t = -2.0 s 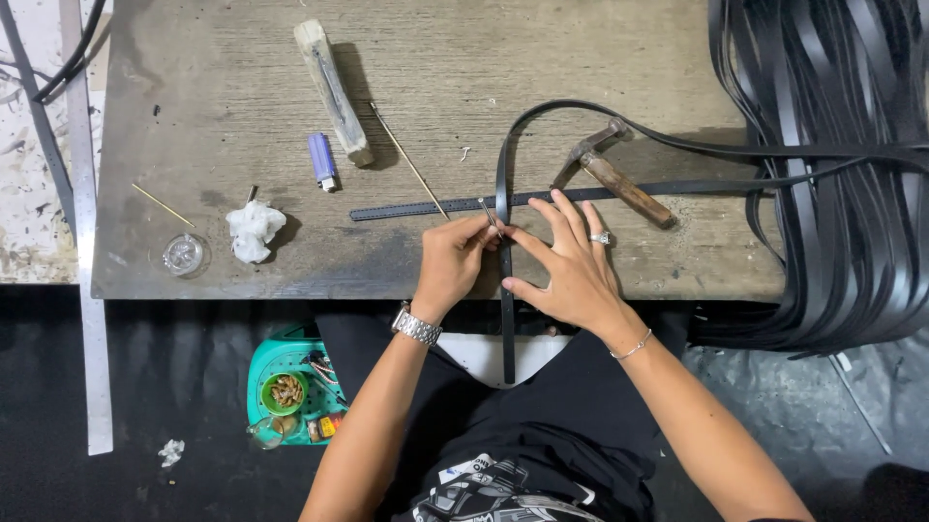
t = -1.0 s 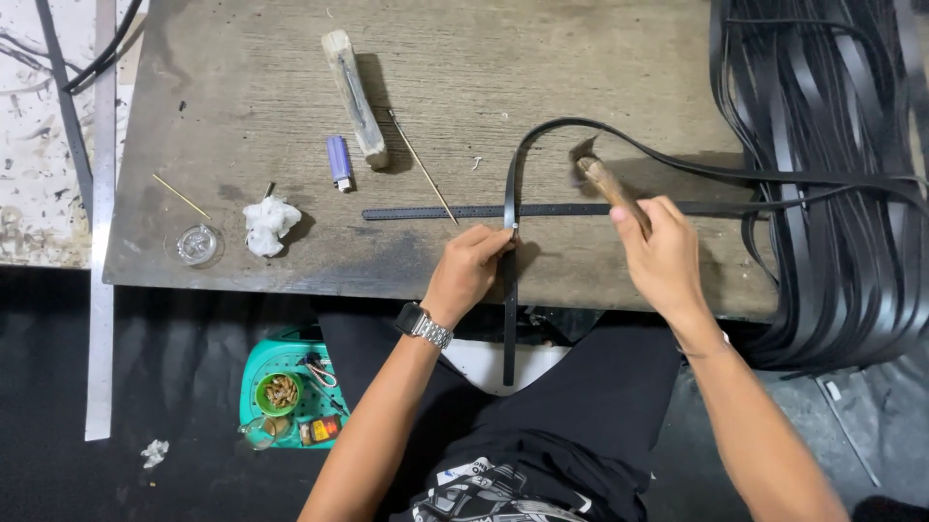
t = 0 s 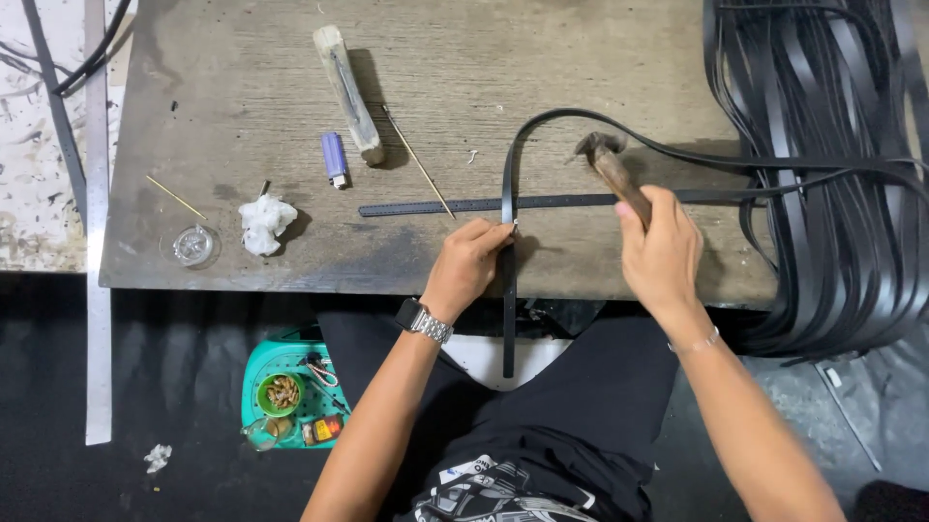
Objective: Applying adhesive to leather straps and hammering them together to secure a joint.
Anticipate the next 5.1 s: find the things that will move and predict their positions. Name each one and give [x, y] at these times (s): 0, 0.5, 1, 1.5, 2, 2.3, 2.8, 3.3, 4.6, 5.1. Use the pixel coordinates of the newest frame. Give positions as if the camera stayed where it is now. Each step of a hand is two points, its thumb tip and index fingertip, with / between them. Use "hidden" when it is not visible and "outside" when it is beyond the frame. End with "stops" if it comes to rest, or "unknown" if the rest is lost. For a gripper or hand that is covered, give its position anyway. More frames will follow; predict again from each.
wooden-handled hammer: [617, 177] [602, 176] [602, 176] [602, 176] [603, 178] [614, 175] [588, 228] [615, 179] [608, 178] [607, 177]
thin metal hole punch: [514, 226] [502, 223] [493, 214] [498, 217] [510, 225] [511, 223] [511, 225] [511, 224] [499, 217] [509, 228]
black leather strap: [566, 112] [566, 112] [566, 116] [569, 116] [568, 120] [568, 120] [568, 120] [568, 120] [570, 126] [570, 130]
right hand: [623, 207]/[638, 199] [507, 258]/[511, 213] [503, 270]/[512, 226] [504, 270]/[513, 226] [601, 205]/[622, 184] [614, 200]/[629, 191] [586, 264]/[597, 235] [614, 205]/[626, 173] [505, 275]/[511, 225] [608, 206]/[629, 182]

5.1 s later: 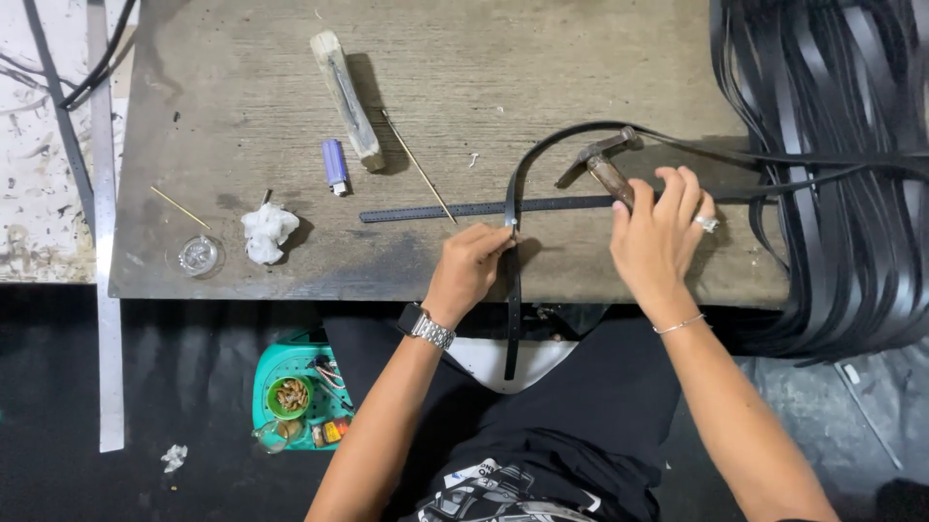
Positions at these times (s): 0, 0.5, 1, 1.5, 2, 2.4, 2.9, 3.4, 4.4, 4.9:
wooden-handled hammer: [613, 178] [614, 205] [571, 243] [607, 176] [612, 180] [612, 180] [612, 180] [612, 180] [573, 240] [611, 184]
thin metal hole punch: [512, 232] [516, 227] [516, 227] [516, 227] [485, 217] [497, 217] [500, 218] [512, 230] stops
right hand: [615, 207]/[636, 182] [610, 240]/[626, 209] [576, 274]/[587, 244] [614, 209]/[621, 179] [508, 279]/[514, 230] [508, 282]/[514, 231] [509, 282]/[515, 233] [593, 217]/[621, 186] [590, 261]/[599, 259] [621, 210]/[631, 185]

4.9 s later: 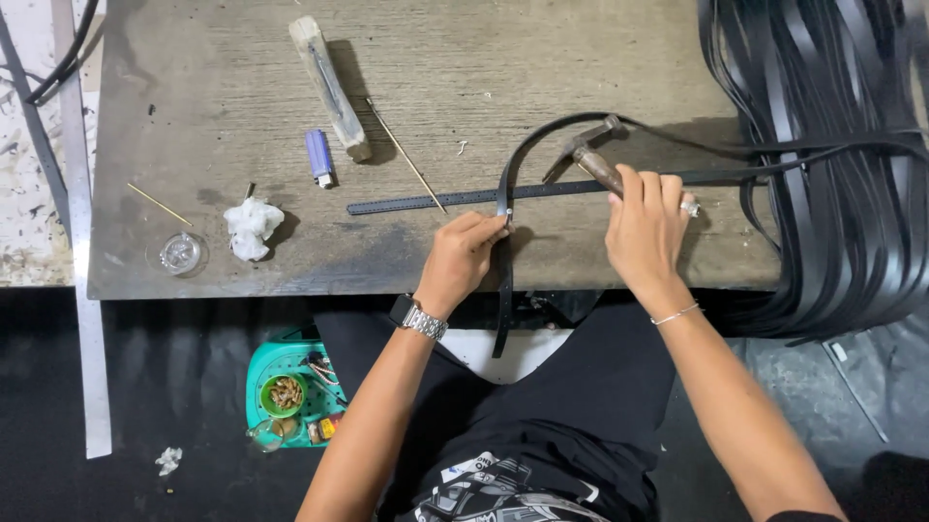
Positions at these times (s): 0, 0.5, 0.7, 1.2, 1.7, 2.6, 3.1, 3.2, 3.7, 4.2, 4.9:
wooden-handled hammer: [601, 170] [603, 169] [603, 169] [603, 169] [603, 169] [603, 169] [603, 169] [603, 169] [603, 169] [607, 171] [564, 226]
thin metal hole punch: [508, 219] [490, 209] [472, 202] [470, 201] [484, 204] [491, 207] [489, 208] [490, 208] [503, 223] [505, 218] hidden
left hand: [496, 231]/[509, 223] [492, 222]/[502, 216] [479, 212]/[487, 210] [478, 210]/[484, 205] [491, 218]/[498, 212] [494, 221]/[503, 217] [495, 221]/[502, 216] [496, 221]/[503, 216] [496, 231]/[505, 223] stops
right hand: [611, 197]/[621, 170] [496, 257]/[502, 211] [497, 268]/[502, 222] [489, 262]/[505, 212] [497, 275]/[501, 224] [498, 273]/[499, 222] [498, 273]/[499, 221] [498, 273]/[500, 222] [518, 248]/[527, 203] [606, 192]/[620, 189] [569, 252]/[580, 238]

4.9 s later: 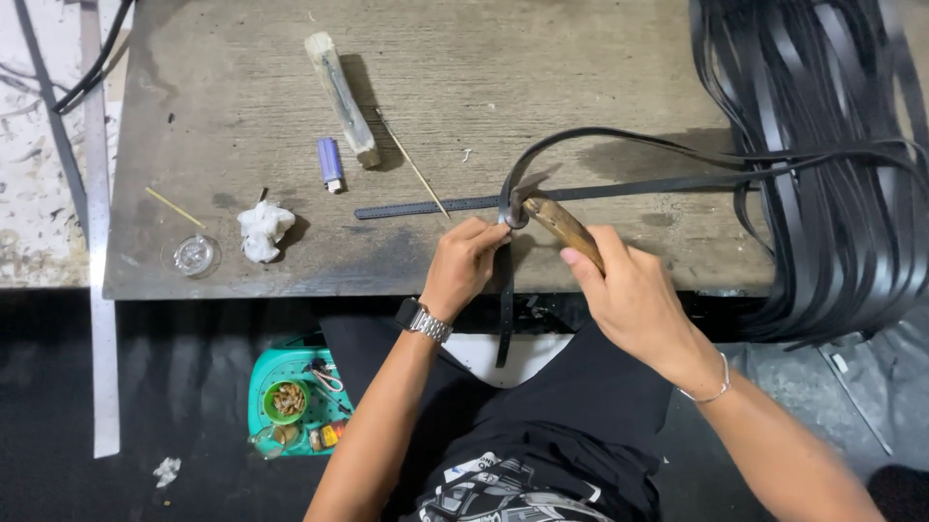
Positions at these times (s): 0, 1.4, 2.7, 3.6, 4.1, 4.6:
wooden-handled hammer: [566, 229] [605, 176] [605, 176] [610, 174] [600, 226] [608, 179]
thin metal hole punch: hidden [482, 208] [490, 212] [506, 221] stops
left hand: [495, 240]/[510, 233] [488, 218]/[495, 212] [493, 224]/[501, 217] [492, 235]/[506, 227] stops
right hand: [571, 255]/[582, 242] [505, 265]/[509, 226] [505, 272]/[505, 227] [602, 200]/[622, 196] [594, 252]/[601, 241] [609, 208]/[625, 188]

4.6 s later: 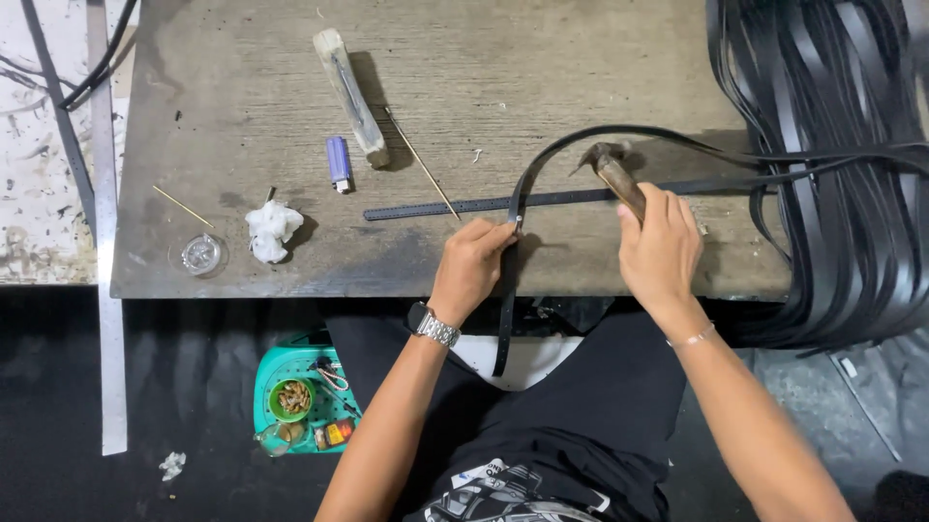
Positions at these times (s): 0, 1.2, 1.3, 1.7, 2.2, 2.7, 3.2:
thin metal hole punch: [518, 225] [469, 242] [468, 241] [457, 239] [414, 233] [374, 221] [362, 225]
long wooden glue stick: [422, 164] [422, 164] [422, 164] [422, 164] [422, 164] [404, 156] [491, 196]
left hand: [504, 238]/[517, 233] [469, 250]/[484, 255] [471, 252]/[485, 257] [459, 243]/[472, 241] [419, 237]/[428, 228] [384, 224]/[384, 216] [370, 225]/[374, 218]
right hand: [621, 211]/[638, 191] [506, 304]/[484, 287] [514, 308]/[492, 292] [513, 308]/[505, 298] [511, 274]/[509, 269] [427, 195]/[444, 189] [454, 199]/[460, 199]

